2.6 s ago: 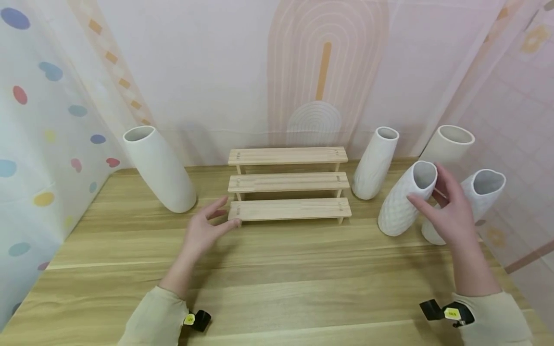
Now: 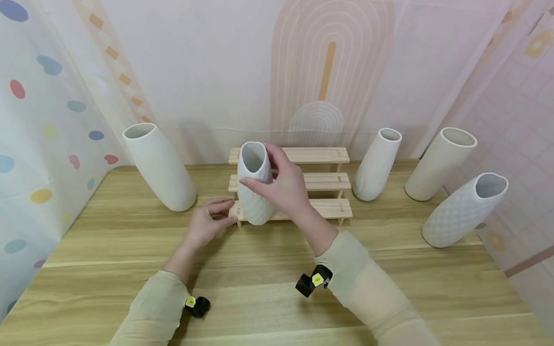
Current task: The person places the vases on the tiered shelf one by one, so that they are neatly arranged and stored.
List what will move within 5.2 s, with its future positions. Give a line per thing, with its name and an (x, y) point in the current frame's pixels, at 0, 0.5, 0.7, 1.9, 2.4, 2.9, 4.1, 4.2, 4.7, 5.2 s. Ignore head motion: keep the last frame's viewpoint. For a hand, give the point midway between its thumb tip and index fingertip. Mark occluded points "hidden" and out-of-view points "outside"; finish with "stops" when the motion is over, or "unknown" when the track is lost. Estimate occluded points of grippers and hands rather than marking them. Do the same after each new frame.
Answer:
right hand: (237, 164) (231, 160) (230, 160) (297, 196) (346, 205) (392, 205) (486, 181) (485, 185) (473, 189) (468, 189)

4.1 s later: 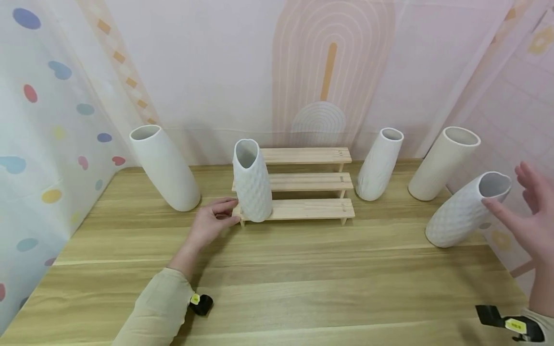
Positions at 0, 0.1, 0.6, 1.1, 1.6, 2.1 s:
white diamond-textured vase with heart-shaped mouth: (466, 210) (466, 210) (465, 210) (467, 212) (446, 208) (397, 201)
right hand: (489, 180) (488, 184) (476, 188) (471, 188) (445, 186) (396, 177)

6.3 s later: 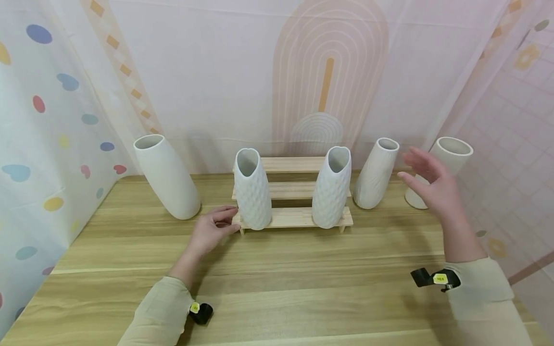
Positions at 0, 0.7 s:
right hand: (388, 161) (378, 148)

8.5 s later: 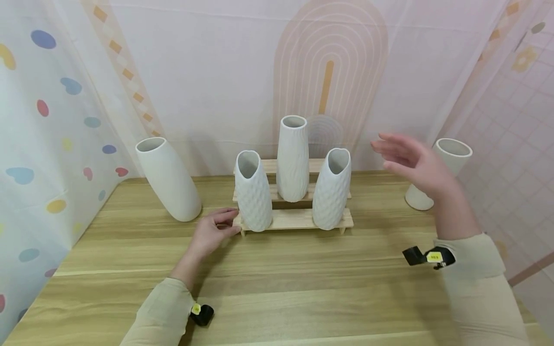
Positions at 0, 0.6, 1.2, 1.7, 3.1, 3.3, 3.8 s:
cream ribbed cylindrical vase: (448, 161) (448, 161) (448, 161) (448, 161) (416, 159) (405, 148) (378, 132)
right hand: (365, 151) (407, 182) (443, 180) (438, 169) (405, 146) (394, 136) (365, 120)

